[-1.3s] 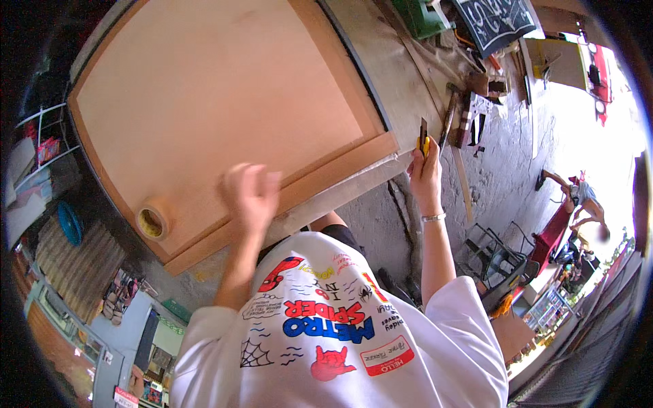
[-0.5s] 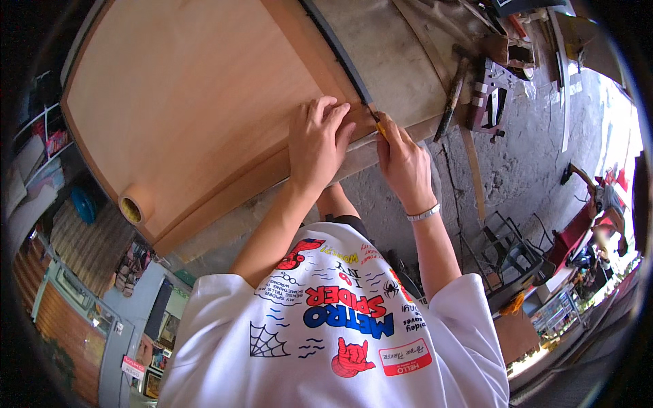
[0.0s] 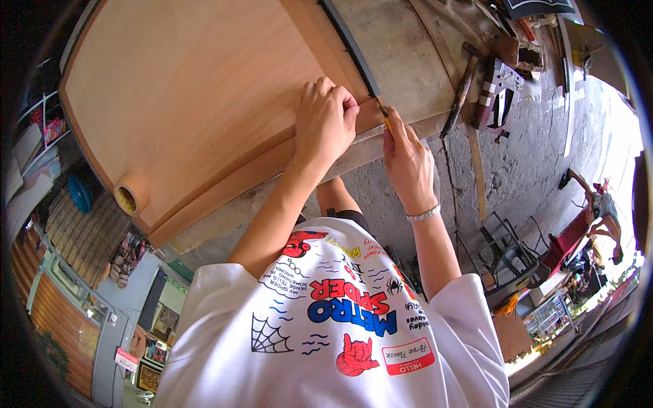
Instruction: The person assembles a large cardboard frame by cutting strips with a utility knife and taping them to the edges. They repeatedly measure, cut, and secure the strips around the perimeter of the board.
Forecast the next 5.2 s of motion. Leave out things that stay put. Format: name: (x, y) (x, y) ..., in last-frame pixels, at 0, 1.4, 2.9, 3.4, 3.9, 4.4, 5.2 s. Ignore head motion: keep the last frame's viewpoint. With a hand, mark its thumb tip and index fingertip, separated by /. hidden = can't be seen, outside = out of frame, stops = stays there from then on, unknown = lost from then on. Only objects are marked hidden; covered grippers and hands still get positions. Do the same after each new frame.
yellow utility knife: (388, 121) (191, 256) (179, 161) (151, 131) stops
left hand: (354, 107)/(349, 107) (164, 231)/(162, 226) (163, 243)/(155, 233) (162, 229)/(162, 222) (164, 224)/(163, 219) (186, 218)/(180, 207) (229, 197)/(208, 163)
right hand: (389, 133)/(393, 110) (194, 261)/(194, 248) (174, 180)/(170, 163) (181, 250)/(167, 237) (180, 244)/(169, 235) (247, 196)/(242, 189) (392, 118)/(391, 108)

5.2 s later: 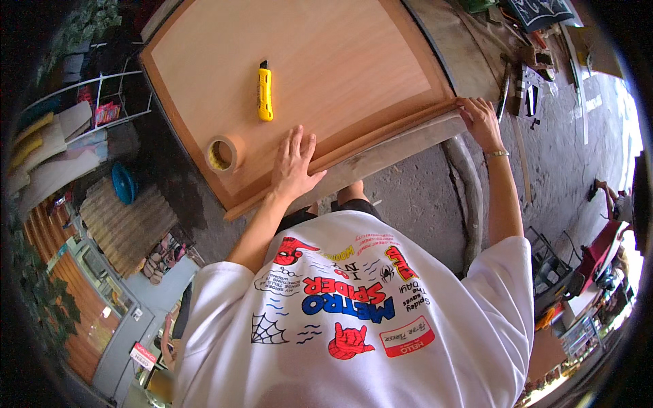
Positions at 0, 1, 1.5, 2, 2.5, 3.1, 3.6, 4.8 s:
left hand: (323, 171)/(314, 133) (237, 212)/(228, 201) (232, 206)/(231, 205) (236, 211)/(229, 205) (305, 172)/(299, 143) (303, 170)/(297, 143) (355, 142)/(357, 110) unknown
right hand: (461, 108)/(460, 100) (285, 199)/(281, 187) (244, 218)/(241, 210) (266, 210)/(262, 198) (376, 150)/(370, 134) (457, 111)/(453, 93) (455, 105)/(462, 98) (452, 104)/(459, 100)

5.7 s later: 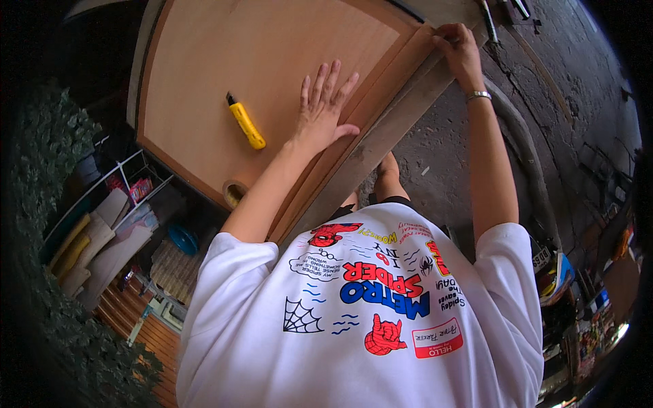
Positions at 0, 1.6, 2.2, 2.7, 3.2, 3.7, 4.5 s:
large black-edged frame with tan backing board: (265, 76) (265, 76) (265, 76) (265, 76) (265, 76) (265, 89) (255, 90)
left hand: (357, 132)/(354, 75) (290, 225)/(283, 231) (279, 226)/(285, 230) (282, 226)/(287, 230) (282, 227)/(287, 229) (278, 233)/(280, 234) (275, 232)/(279, 233)
right hand: (433, 37)/(441, 28) (307, 200)/(317, 171) (295, 216)/(286, 195) (285, 220)/(285, 194) (382, 77)/(444, 52) (434, 24)/(480, 6) (391, 106)/(387, 79)

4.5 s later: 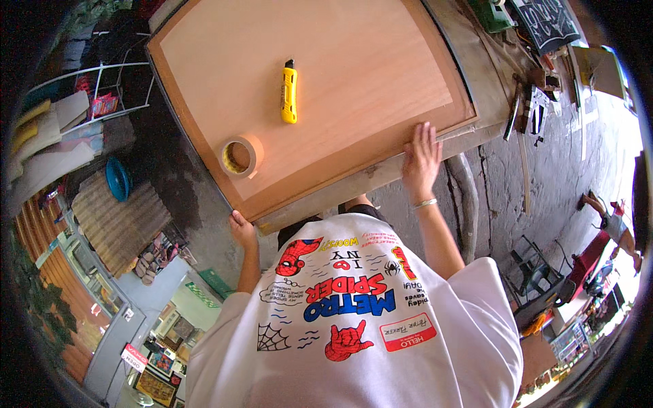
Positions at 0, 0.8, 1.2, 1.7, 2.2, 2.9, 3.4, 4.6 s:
roll of brown tape: (241, 157) (241, 157) (241, 157) (241, 157) (230, 184) (316, 192) (402, 140) outside
large black-edged frame with tan backing board: (304, 71) (304, 71) (296, 53) (292, 66) stops
left hand: (235, 210)/(236, 212) (248, 203)/(250, 205) (242, 201)/(249, 202) (216, 191)/(218, 193) (239, 199)/(236, 185) (298, 179)/(293, 177) (349, 77)/(342, 81) outside
right hand: (409, 146)/(419, 125) (353, 179)/(344, 162) (458, 101)/(469, 97) (450, 106)/(463, 108) (432, 109)/(434, 100) (335, 216)/(331, 188) (396, 151)/(397, 145) outside

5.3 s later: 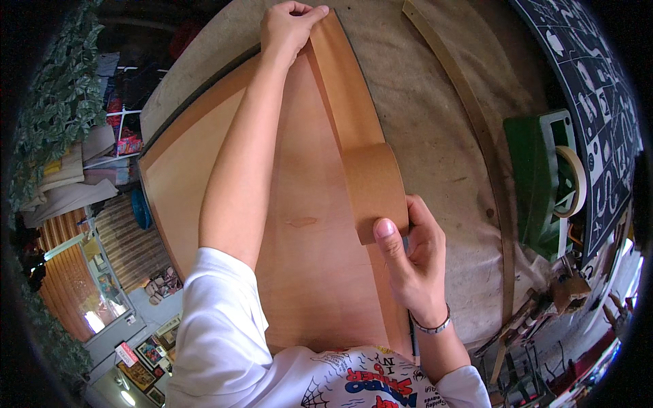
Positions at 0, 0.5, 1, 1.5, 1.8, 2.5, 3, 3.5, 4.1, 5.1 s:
roll of brown tape: (377, 194) (369, 192) (394, 255) (396, 327) (394, 386) (393, 380) (394, 378) (395, 373) (397, 366) (386, 385)
left hand: (325, 11)/(310, 16) (300, 8)/(294, 1) (334, 26)/(345, 9) (337, 32)/(351, 17) (334, 33)/(346, 16) (341, 37)/(351, 17) (342, 35)/(349, 17) (337, 32)/(344, 9) (355, 87)/(346, 38) (386, 336)/(394, 336)
right hand: (377, 220)/(375, 207) (362, 222)/(373, 221) (381, 268)/(401, 284) (386, 339)/(403, 349) (384, 390)/(399, 392) (386, 388)/(393, 397) (396, 382)/(397, 392) (394, 377)/(395, 387) (396, 370)/(397, 375) (421, 269)/(428, 265)

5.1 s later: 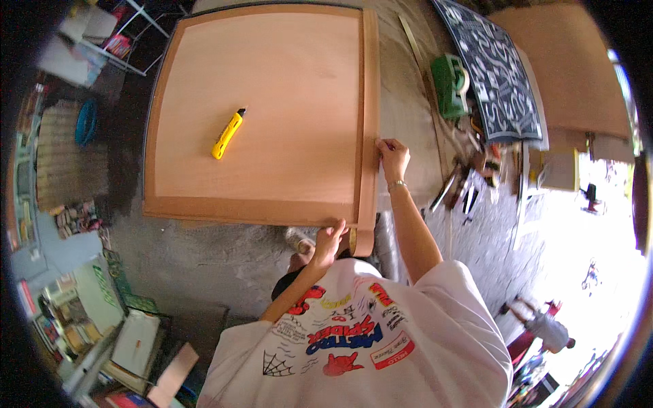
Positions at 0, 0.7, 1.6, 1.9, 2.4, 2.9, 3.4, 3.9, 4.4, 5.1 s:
yellow utility knife: (228, 135) (228, 135) (228, 135) (228, 135) (237, 123) (375, 227) (373, 229) (407, 232) (374, 221) (373, 223)
roll of brown tape: (361, 242) (361, 242) (361, 242) (346, 238) (344, 242) (342, 258) (344, 258) (344, 259) (345, 269) (343, 265)
left hand: (342, 220)/(345, 231) (334, 241)/(334, 240) (338, 228)/(340, 221) (364, 226)/(344, 226) (363, 224)/(344, 229) (362, 234)/(340, 231) (360, 232)/(346, 225) (360, 234)/(344, 226) (357, 242)/(336, 230) (352, 235)/(340, 219)
right hand: (378, 141)/(381, 142) (375, 18)/(379, 21) (376, 221)/(379, 223) (325, 161)/(328, 157) (241, 133)/(235, 113) (375, 230)/(363, 219) (373, 232)/(360, 223) (405, 231)/(391, 221) (373, 224)/(360, 213) (374, 226)/(358, 216)

